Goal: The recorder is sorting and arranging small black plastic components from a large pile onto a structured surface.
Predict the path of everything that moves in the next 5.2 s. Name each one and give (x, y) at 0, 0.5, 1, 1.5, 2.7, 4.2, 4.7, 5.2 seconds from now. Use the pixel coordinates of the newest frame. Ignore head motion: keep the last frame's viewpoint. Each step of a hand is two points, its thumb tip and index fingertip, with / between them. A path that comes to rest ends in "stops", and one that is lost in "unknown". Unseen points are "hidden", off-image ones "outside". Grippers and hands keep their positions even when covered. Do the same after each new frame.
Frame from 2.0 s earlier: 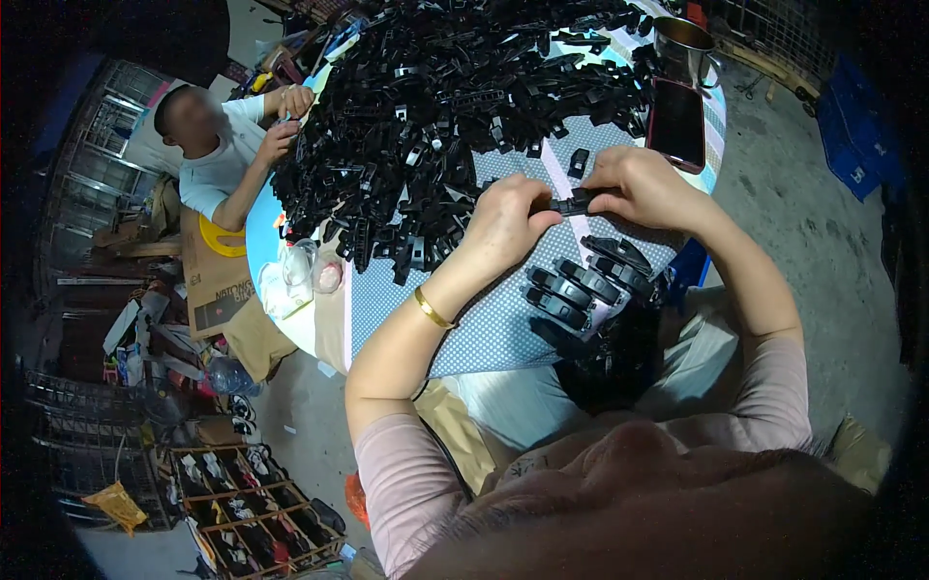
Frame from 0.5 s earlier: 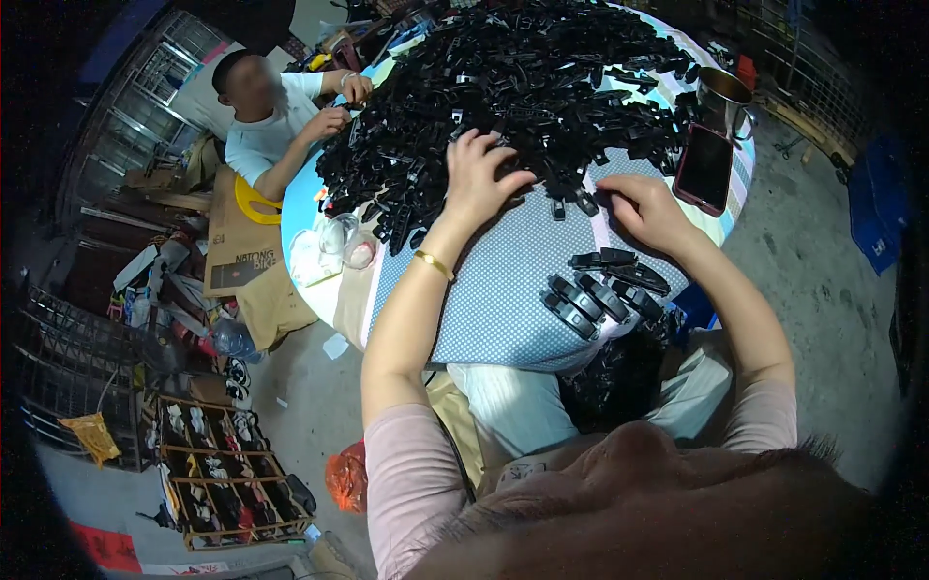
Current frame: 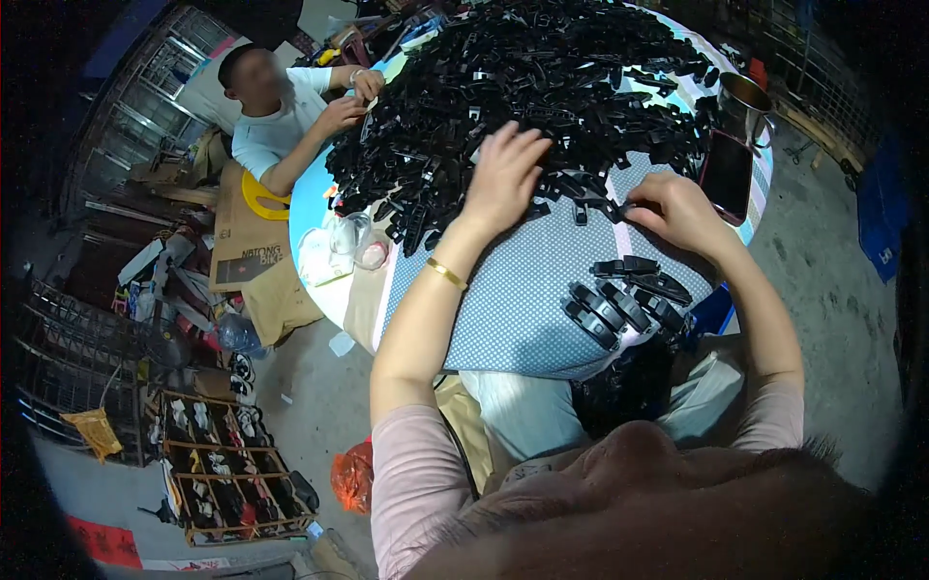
black plastic buckle: hidden hidden hidden (529, 159) (599, 236) (594, 262) stops
black plastic buckle: (579, 210) (579, 210) (579, 210) (579, 210) hidden (584, 217) (589, 224) (590, 227)
left hand: (531, 171)/(539, 142) (541, 181)/(552, 164) (541, 188)/(547, 163) (543, 173)/(527, 156) (589, 250)/(577, 233) (584, 230)/(584, 204) (582, 244)/(580, 224) (572, 242)/(565, 224)
right hand: (635, 215)/(631, 196) (633, 237)/(615, 215) (618, 241)/(607, 220) (621, 216)/(624, 196) (613, 250)/(608, 223) (618, 219)/(609, 194) (610, 217)/(599, 203) (619, 232)/(614, 209)

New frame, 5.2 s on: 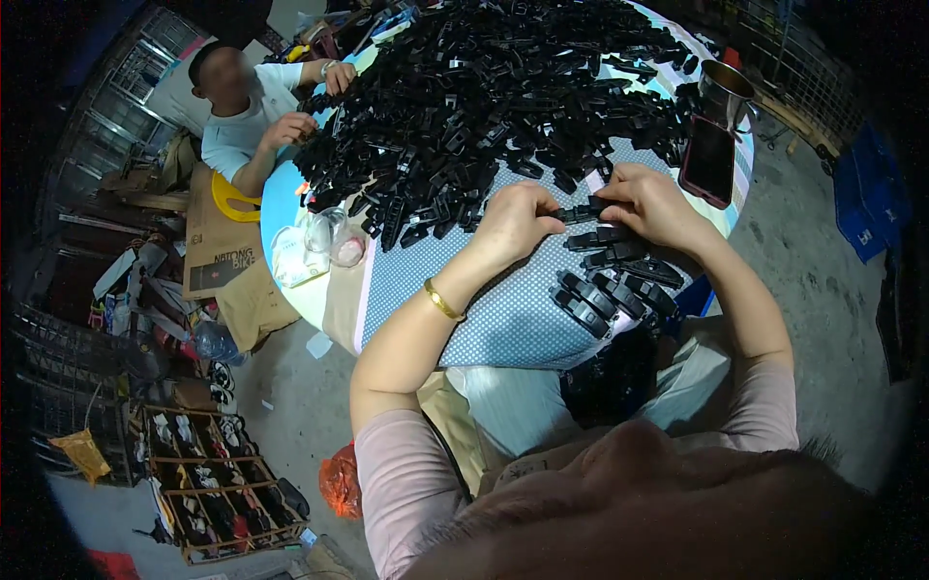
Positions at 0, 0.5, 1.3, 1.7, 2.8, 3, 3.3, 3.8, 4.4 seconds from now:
black plastic buckle: (578, 213) (585, 231) (570, 237) stops
black plastic buckle: hidden hidden (530, 160) (555, 219) (521, 201) (524, 202) (535, 199) (557, 216) (580, 243)
left hand: (558, 229)/(551, 210) (577, 244)/(572, 227) (528, 175)/(519, 138) (541, 231)/(536, 214) (522, 214)/(515, 196) (525, 217)/(515, 201) (522, 216)/(511, 201) (540, 218)/(532, 207) (511, 184)/(487, 154)
right hand: (606, 218)/(601, 195) (573, 195)/(573, 185) (549, 153)/(563, 154) (573, 188)/(558, 167) (539, 190)/(526, 180) (542, 205)/(534, 188) (561, 200)/(556, 181) (526, 194)/(507, 156) (531, 139)/(528, 125)

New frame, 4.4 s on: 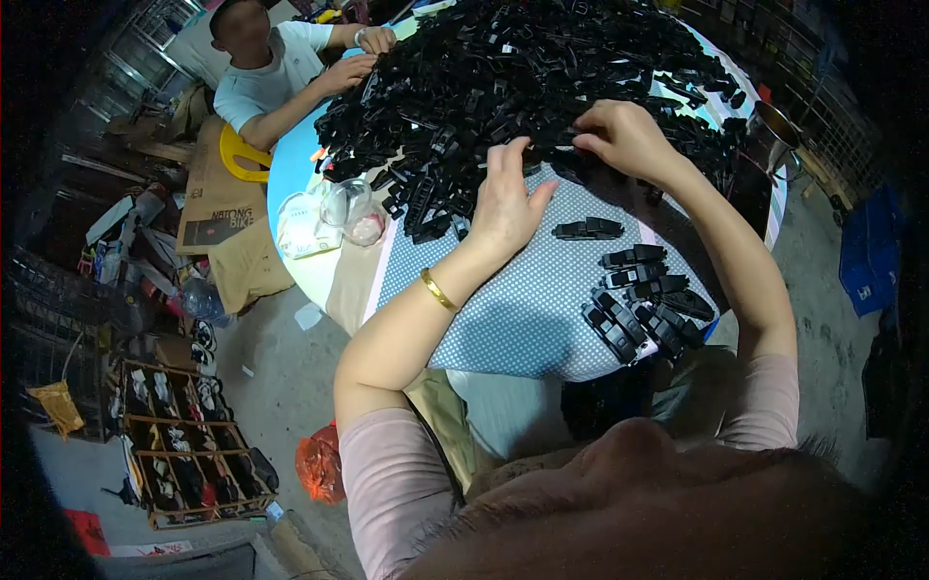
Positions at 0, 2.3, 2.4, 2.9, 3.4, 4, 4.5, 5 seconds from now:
black plastic buckle: hidden (555, 161) (555, 161) (574, 215) (564, 213) (567, 217) (581, 218) (581, 240)
left hand: (551, 187)/(531, 151) (589, 239)/(588, 217) (563, 188)/(548, 164) (566, 221)/(567, 199) (557, 230)/(546, 211) (562, 233)/(551, 216) (570, 236)/(559, 218) (454, 183)/(432, 151)
right hand: (578, 143)/(576, 128) (587, 145)/(597, 137) (597, 138)/(601, 130) (590, 179)/(588, 161) (582, 216)/(566, 193) (583, 229)/(578, 204) (606, 229)/(597, 206) (602, 235)/(595, 214)

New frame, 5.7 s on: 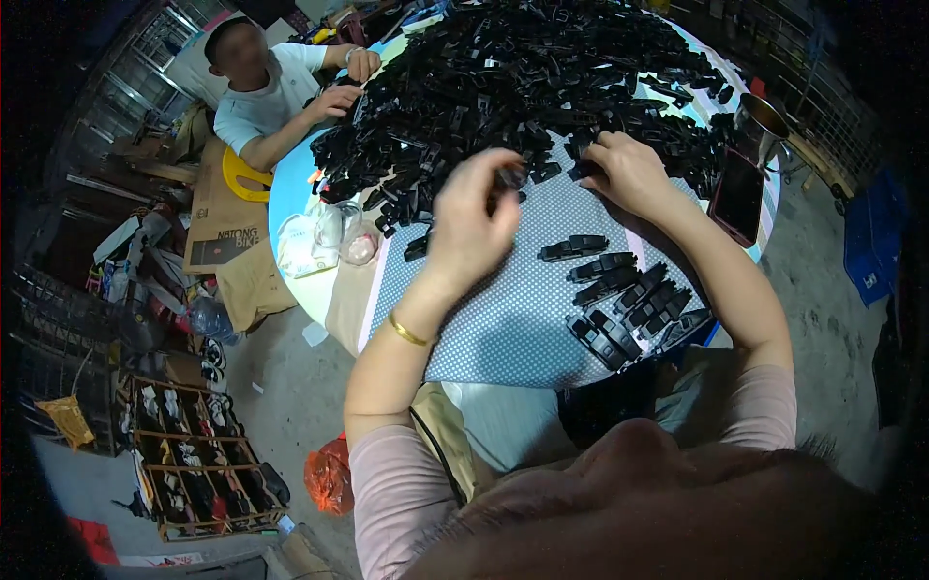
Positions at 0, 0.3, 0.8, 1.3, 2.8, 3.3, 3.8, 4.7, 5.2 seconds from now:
black plastic buckle: (511, 177) (552, 218) (541, 218) (542, 237) (602, 273) stops
black plastic buckle: hidden hidden hidden hidden (526, 189) (534, 213) (535, 232) (551, 223) (601, 253)
small black plastic clip: hidden (563, 175) (572, 205) (586, 249) hidden hidden hidden hidden hidden
small black plastic clip: hidden hidden hidden hidden hidden (553, 180) (564, 197) hidden hidden
left hand: (504, 196)/(505, 161) (545, 228)/(540, 204) (539, 223)/(543, 202) (532, 246)/(534, 226) (541, 205)/(523, 166) (547, 224)/(541, 205) (518, 230)/(525, 208) (538, 237)/(531, 221) (578, 270)/(578, 254)
right hand: (587, 178)/(587, 158) (578, 184)/(570, 165) (575, 206)/(570, 200) (602, 260)/(586, 241) (561, 166)/(563, 174) (562, 187)/(551, 172) (576, 206)/(571, 187) (571, 230)/(567, 213) (587, 128)/(577, 107)

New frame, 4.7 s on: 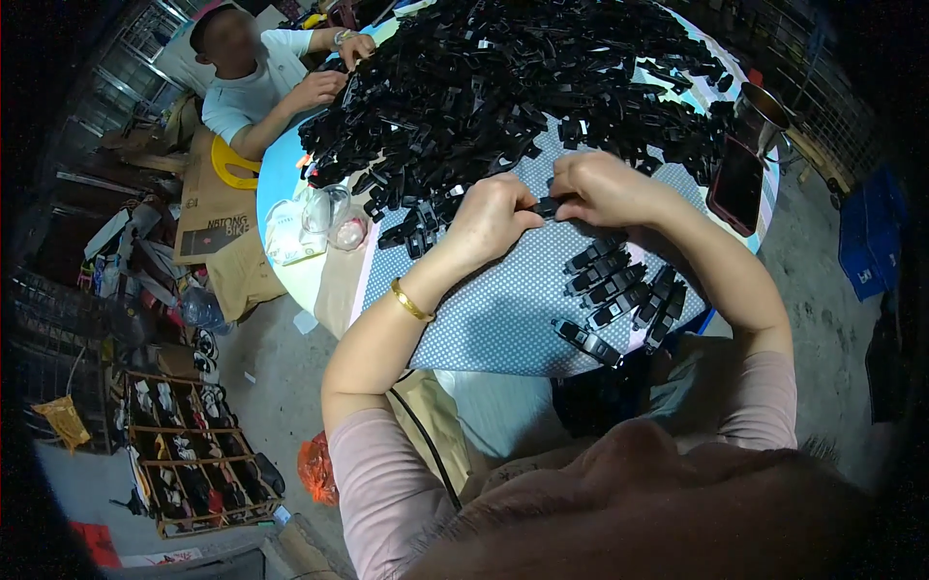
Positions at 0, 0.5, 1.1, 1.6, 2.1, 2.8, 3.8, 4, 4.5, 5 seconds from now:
black plastic buckle: (547, 207) (599, 239) (592, 242) (592, 242) (592, 242) (592, 242) hidden hidden hidden hidden
black plastic buckle: hidden hidden (555, 185) (536, 210) (545, 205) (549, 209) (591, 241) stops
left hand: (534, 221)/(527, 204) (575, 255)/(575, 239) (547, 200)/(544, 173) (509, 198)/(526, 180) (534, 219)/(535, 200) (544, 226)/(534, 209) (546, 205)/(539, 189) (542, 215)/(537, 194) stops
right hand: (568, 215)/(564, 197) (585, 112)/(575, 91) (593, 181)/(589, 151) (576, 182)/(556, 171) (582, 186)/(575, 163) (564, 210)/(560, 194) (564, 152)/(555, 130) (575, 156)/(565, 138) (546, 157)/(536, 163) (552, 204)/(546, 192)

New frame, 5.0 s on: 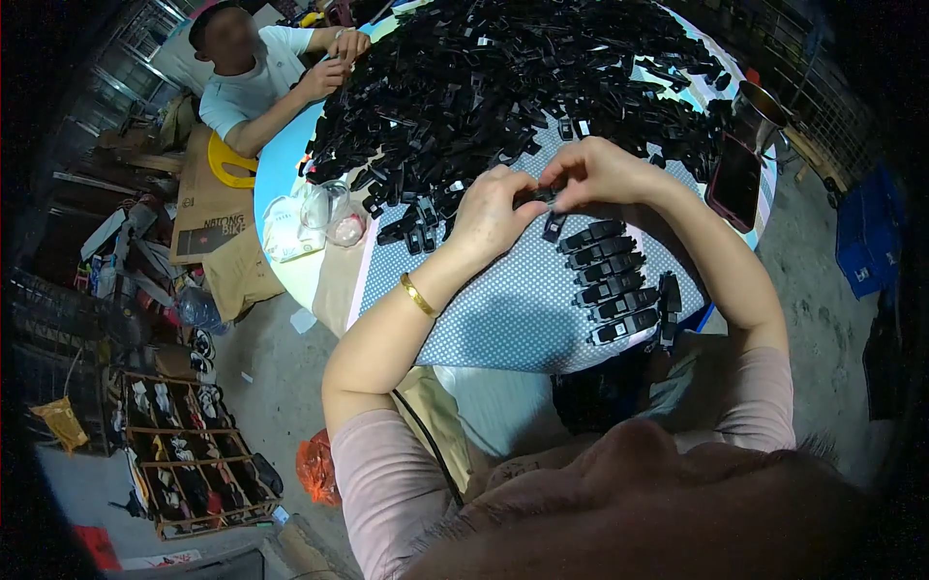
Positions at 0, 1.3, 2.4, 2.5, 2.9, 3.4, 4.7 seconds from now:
black plastic buckle: (541, 196) (549, 197) (550, 192) (553, 194) (595, 216) (586, 233) (586, 233)
black plastic buckle: hidden hidden hidden hidden hidden (474, 95) (555, 216)
left hand: (538, 210)/(530, 192) (537, 210)/(531, 190) (535, 208)/(529, 190) (538, 209)/(533, 191) (548, 222)/(544, 203) (473, 111)/(451, 100) (543, 208)/(555, 197)
right hand: (552, 199)/(545, 188) (570, 185)/(562, 168) (586, 193)/(583, 175) (573, 202)/(576, 184) (569, 179)/(569, 160) (578, 150)/(570, 128) (598, 208)/(590, 192)

